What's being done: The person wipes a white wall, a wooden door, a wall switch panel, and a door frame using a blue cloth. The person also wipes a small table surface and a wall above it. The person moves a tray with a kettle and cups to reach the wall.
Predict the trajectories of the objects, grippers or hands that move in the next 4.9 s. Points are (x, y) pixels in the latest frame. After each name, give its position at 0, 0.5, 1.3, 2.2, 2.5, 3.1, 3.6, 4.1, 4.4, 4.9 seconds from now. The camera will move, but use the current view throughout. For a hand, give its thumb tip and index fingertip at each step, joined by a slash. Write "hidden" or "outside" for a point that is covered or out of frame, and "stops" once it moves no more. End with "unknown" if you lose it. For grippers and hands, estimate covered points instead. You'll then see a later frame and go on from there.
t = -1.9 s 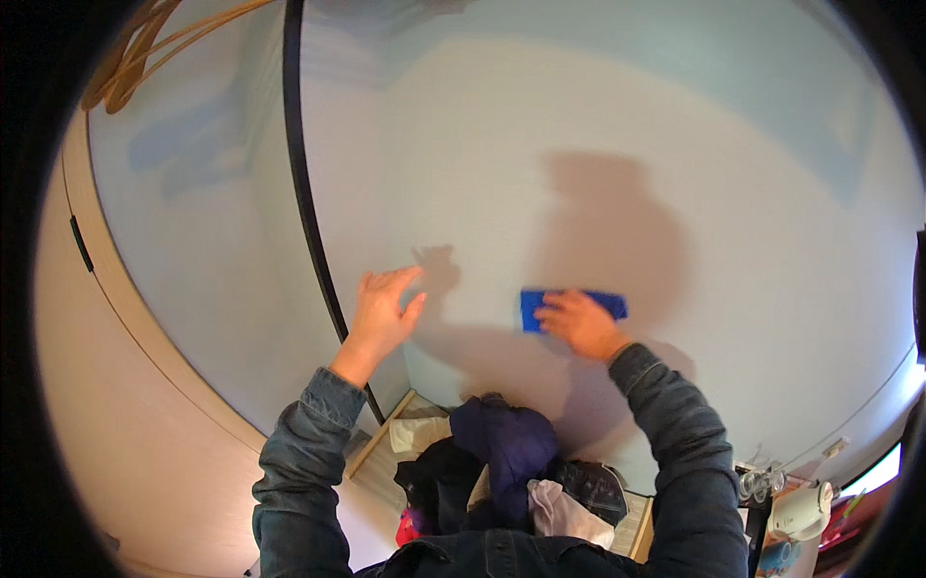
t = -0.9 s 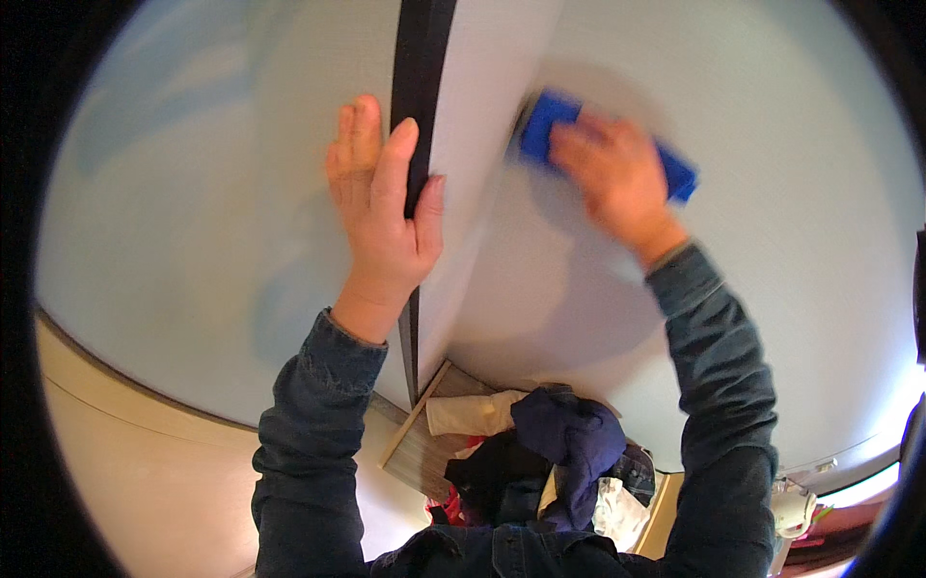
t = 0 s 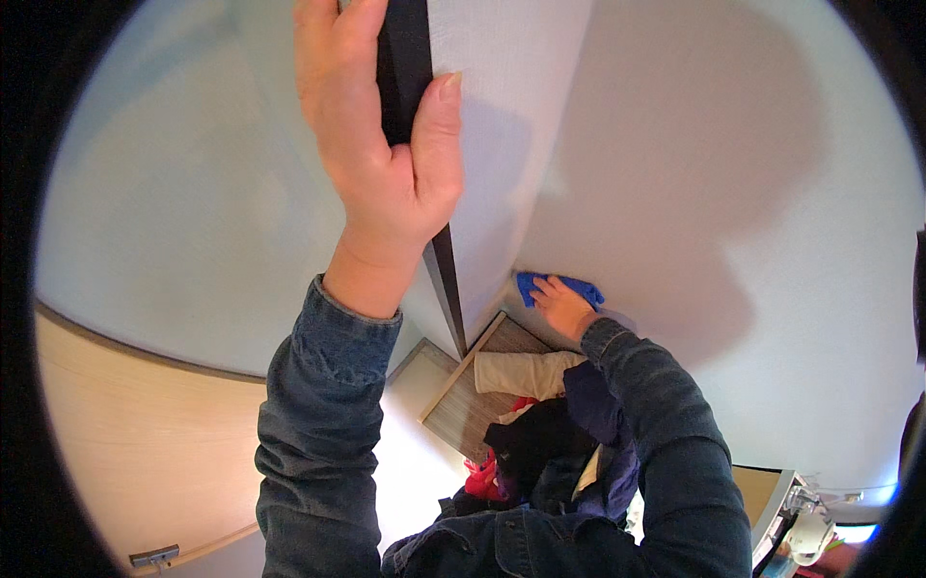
blue cloth: (560, 290) (779, 127) hidden (644, 146) (841, 241) (851, 406) (798, 249) (575, 35) (538, 242) outside
left hand: (441, 76)/outside (423, 90)/(365, 32) (425, 100)/(378, 54) (449, 108)/(409, 66) (429, 104)/(387, 67) (425, 110)/(379, 75) (475, 121)/(443, 81) (482, 183)/(476, 126) (478, 200)/(482, 148) (485, 209)/(489, 165)
right hand: (550, 312)/(539, 299) (756, 158)/(745, 109) unknown

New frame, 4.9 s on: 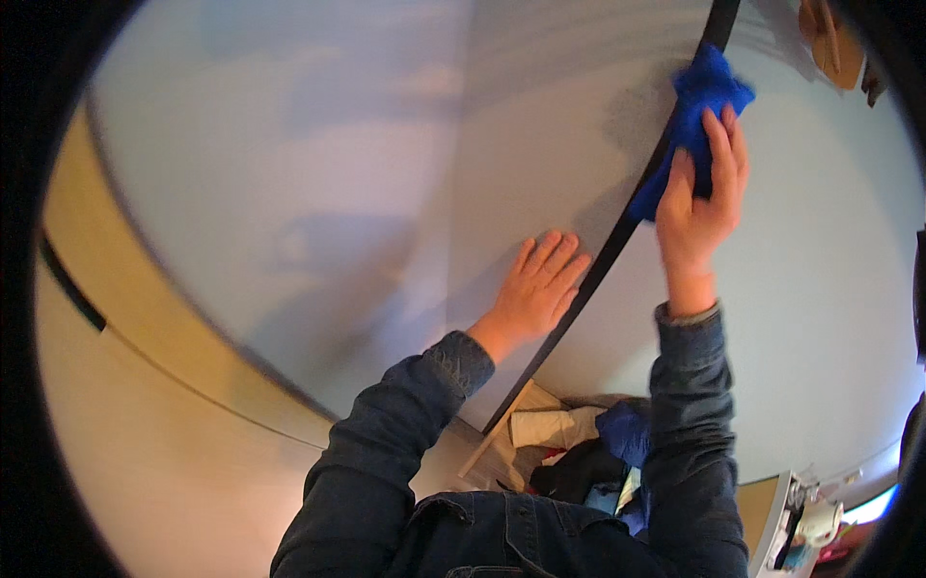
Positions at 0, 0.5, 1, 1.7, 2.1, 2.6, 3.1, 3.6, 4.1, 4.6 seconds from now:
blue cloth: (693, 130) (492, 247) (490, 291) (469, 274) (431, 117) (425, 278) (333, 342) (286, 41) (401, 291) (326, 173)
left hand: (573, 292)/(585, 255) (472, 366)/(475, 332) (399, 412)/(390, 383) (335, 420)/(325, 399) (245, 344)/(235, 317) (266, 336)/(252, 305) (243, 348)/(225, 325) (226, 346)/(203, 321) (222, 348)/(204, 322) (226, 342)/(210, 314)
right hand: (688, 151)/(704, 111) (468, 268)/(462, 251) (481, 307)/(478, 300) (468, 283)/(448, 280) (428, 130)/(447, 90) (422, 278)/(445, 247) (333, 380)/(316, 376) (288, 90)/(247, 49) (405, 306)/(392, 293) (323, 203)/(299, 187)

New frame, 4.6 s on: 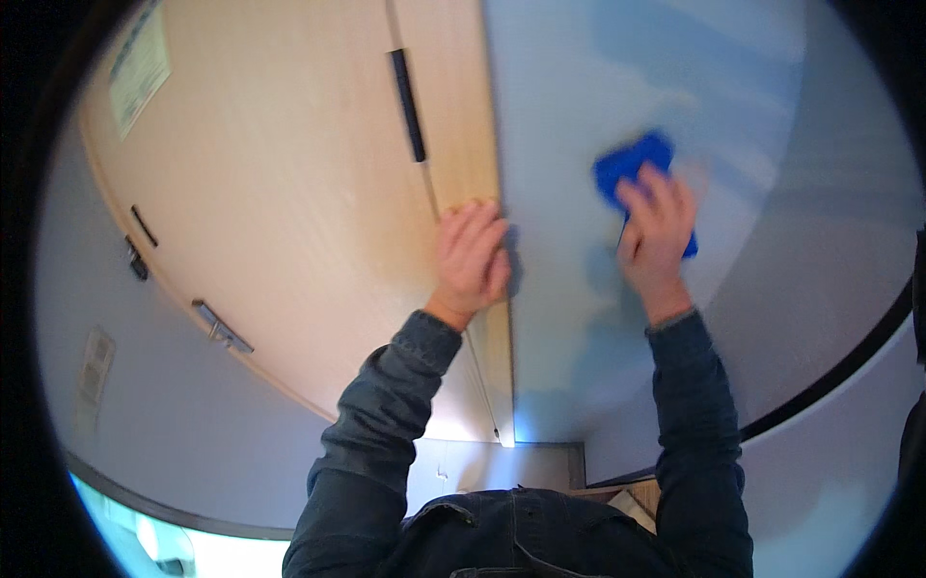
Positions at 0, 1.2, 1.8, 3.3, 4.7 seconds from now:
blue cloth: (645, 188) (336, 137) (358, 225) (190, 234) (338, 211)
left hand: (497, 247)/(500, 220) (362, 193)/(330, 143) (389, 277)/(354, 233) (197, 236)/(181, 227) (373, 228)/(340, 201)
right hand: (632, 209)/(620, 184) (332, 171)/(306, 140) (366, 253)/(344, 244) (398, 157)/(388, 132) (376, 162)/(375, 145)

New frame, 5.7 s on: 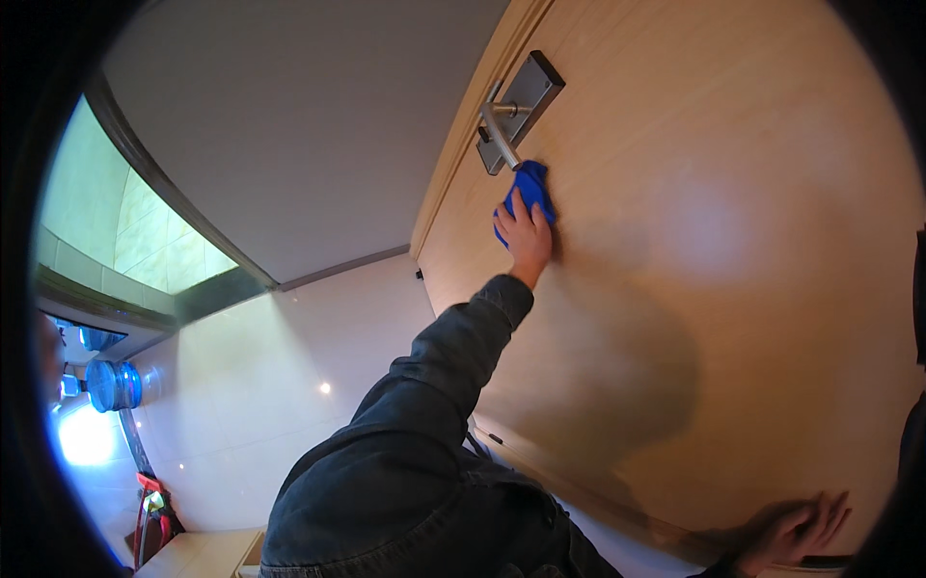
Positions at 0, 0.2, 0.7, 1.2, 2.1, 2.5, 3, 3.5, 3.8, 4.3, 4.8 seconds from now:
blue cloth: (525, 201) (564, 275) (662, 435) (667, 195) (859, 425) (635, 462) (878, 468) (688, 473) (810, 491) (828, 522) (884, 342)
left hand: (536, 205)/(512, 186) (577, 287)/(553, 259) (657, 455)/(676, 429) (685, 213)/(676, 168) (828, 462)/(862, 458) (622, 478)/(651, 481) (847, 484)/(874, 489) (668, 485)/(698, 497) (770, 509)/(807, 515) (733, 473)/(784, 450) (600, 387)/(641, 349)
right hand: (820, 509)/(834, 489) (820, 505)/(831, 488) (818, 494)/(823, 485) (814, 491)/(819, 486) (767, 553)/(773, 552) (751, 555)/(752, 558) (748, 556)/(747, 559) (744, 551)/(748, 555) (759, 560)/(782, 561) (829, 497)/(855, 490) (873, 300)/(892, 274)

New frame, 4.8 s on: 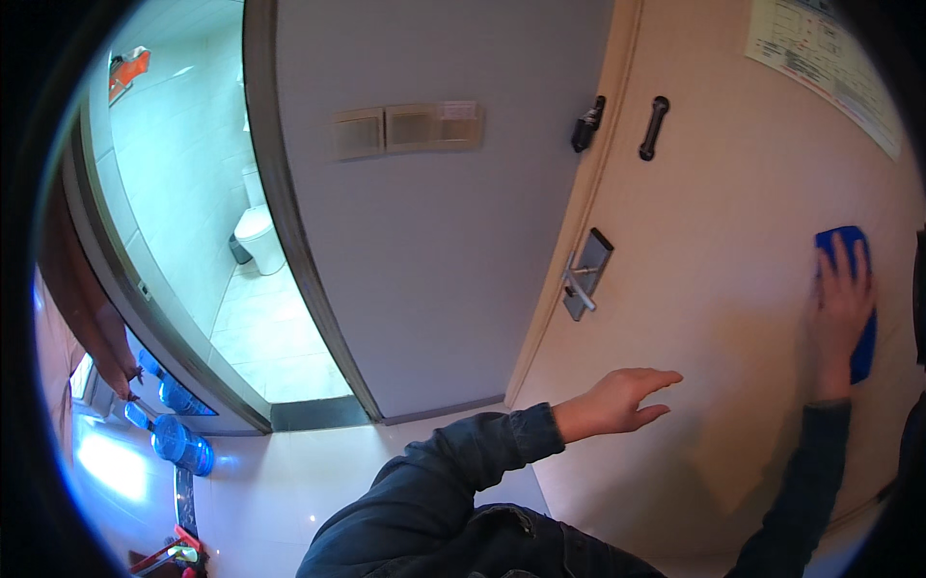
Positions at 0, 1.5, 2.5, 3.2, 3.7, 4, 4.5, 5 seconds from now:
blue cloth: (848, 296) (511, 180) (373, 225) (519, 97) (331, 79) (316, 157) (421, 223) (558, 168)
left hand: (661, 411)/(677, 378) (261, 181)/(252, 180) (271, 194)/(271, 192) (260, 197)/(266, 201) (275, 194)/(277, 192) (276, 190)/(279, 187) (263, 195)/(270, 200) (248, 200)/(253, 203)
right hand: (826, 280)/(827, 253) (511, 181)/(514, 166) (364, 237)/(352, 231) (513, 106)/(500, 104) (328, 98)/(315, 101) (308, 177)/(295, 175) (415, 240)/(405, 236) (557, 169)/(561, 157)

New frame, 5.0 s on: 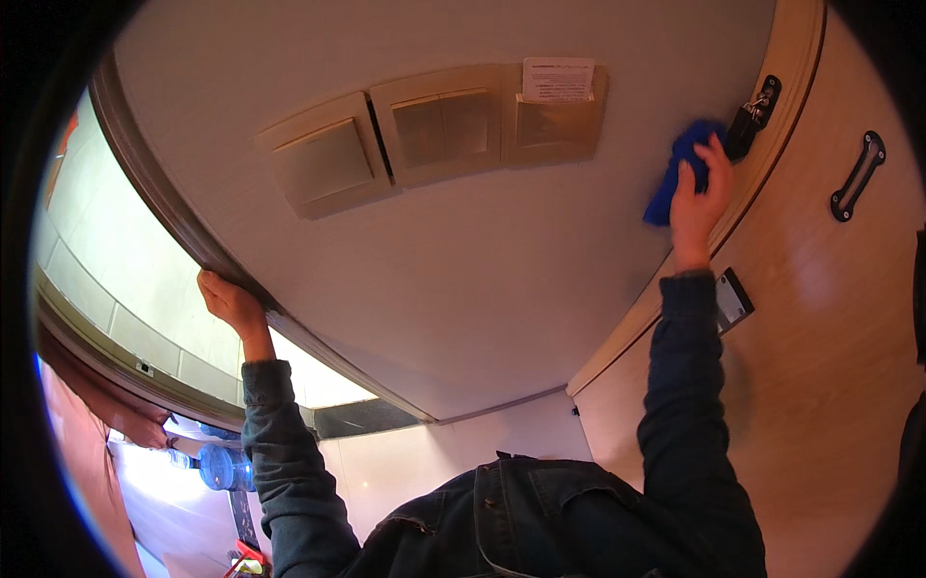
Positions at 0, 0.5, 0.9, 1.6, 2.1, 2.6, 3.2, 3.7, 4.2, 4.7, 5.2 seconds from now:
blue cloth: (684, 171) (562, 284) (349, 256) (355, 348) (303, 387) (111, 326) (137, 364) (92, 370) (59, 334) (134, 380) (113, 369)
left hand: (205, 273)/(217, 266) (229, 262)/(239, 257) (273, 278)/(265, 267) (282, 443)/(275, 431) (223, 465)/(217, 457) (187, 446)/(181, 439) (144, 414)/(138, 404) (104, 381)/(96, 373) (64, 327)/(52, 324) (143, 384)/(132, 379) (117, 370)/(106, 366)
right hand: (683, 170)/(692, 154) (564, 284)/(563, 274) (355, 260)/(328, 267) (354, 367)/(345, 372) (299, 383)/(285, 373) (111, 320)/(99, 307) (139, 365)/(129, 343) (103, 381)/(91, 376) (109, 345)/(96, 322) (106, 345)/(100, 315) (108, 342)/(101, 315)

